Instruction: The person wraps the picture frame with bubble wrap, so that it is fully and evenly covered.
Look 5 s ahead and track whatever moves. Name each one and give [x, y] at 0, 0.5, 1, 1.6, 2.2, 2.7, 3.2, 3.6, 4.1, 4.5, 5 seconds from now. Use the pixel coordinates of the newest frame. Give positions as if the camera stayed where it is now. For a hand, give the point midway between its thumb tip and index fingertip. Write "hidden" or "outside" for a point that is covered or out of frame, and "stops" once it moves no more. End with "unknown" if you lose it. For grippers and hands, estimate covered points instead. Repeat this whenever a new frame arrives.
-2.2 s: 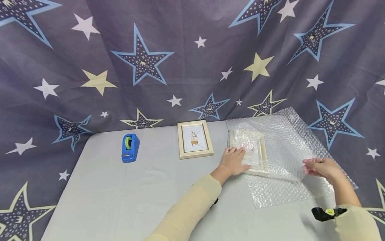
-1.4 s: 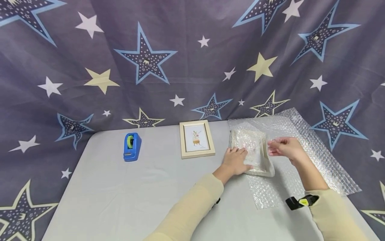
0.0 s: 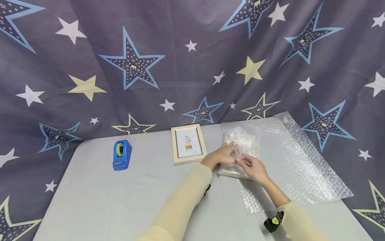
left hand: [234, 153] [230, 152] [227, 162] [226, 162] unknown
right hand: [234, 159] [231, 165] [232, 163] [230, 126] [227, 130] [226, 131] [227, 127] [226, 130] [228, 138] stops

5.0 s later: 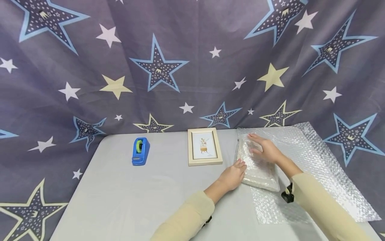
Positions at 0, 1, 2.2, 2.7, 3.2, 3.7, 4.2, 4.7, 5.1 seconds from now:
clear bubble wrap sheet: [257, 163] [256, 159] [247, 160] stops
light wooden picture frame: [257, 165] [256, 163] [247, 163] stops
right hand: [246, 144] [251, 167] [242, 169] stops

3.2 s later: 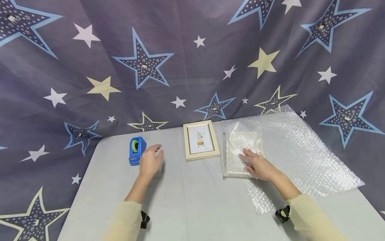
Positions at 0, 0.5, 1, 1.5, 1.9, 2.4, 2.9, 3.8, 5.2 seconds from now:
left hand: [159, 148] [126, 156] [128, 157] [129, 157] [129, 156] [130, 157] [128, 156] [125, 156] [118, 157]

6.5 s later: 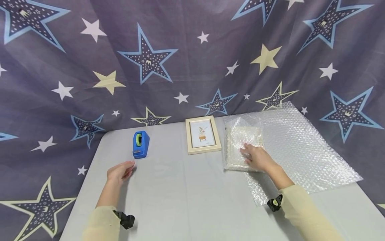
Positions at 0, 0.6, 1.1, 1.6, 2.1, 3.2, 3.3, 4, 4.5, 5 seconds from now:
strip of clear tape: [135, 160] [137, 161] [136, 160] [136, 160] [138, 161] [133, 166] [132, 167] [161, 144] [202, 136] [227, 133]
left hand: [130, 162] [134, 165] [133, 165] [131, 165] [134, 164] [125, 169] [125, 168] [156, 145] [195, 135] [220, 133]

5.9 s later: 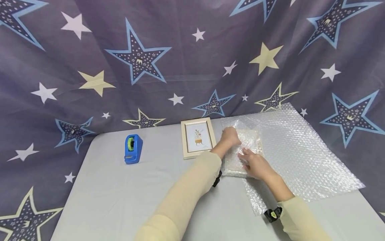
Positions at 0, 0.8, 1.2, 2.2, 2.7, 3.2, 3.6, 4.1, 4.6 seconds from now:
right hand: [237, 160] [238, 160] [237, 160] [237, 160] [238, 157] [237, 151] stops

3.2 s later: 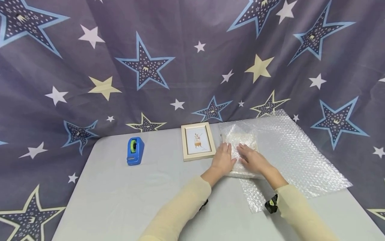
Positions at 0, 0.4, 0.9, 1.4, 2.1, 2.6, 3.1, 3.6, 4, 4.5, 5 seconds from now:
clear bubble wrap sheet: [239, 151] [239, 151] [240, 151] [240, 152] [240, 151] [241, 152] [241, 151] [240, 147] [227, 145] [199, 153] [170, 167]
light wooden picture frame: [239, 154] [239, 154] [239, 154] [239, 154] [239, 154] [241, 155] [241, 155] [240, 150] [228, 149] [199, 155] [170, 170]
left hand: [229, 151] [228, 151] [229, 148] [232, 151] [231, 151] [221, 152] [221, 157] [220, 155] [207, 153] [178, 161] [149, 177]
right hand: [235, 152] [234, 152] [235, 150] [235, 151] [235, 152] [243, 148] [255, 152] [253, 148] [241, 146] [213, 152] [185, 164]

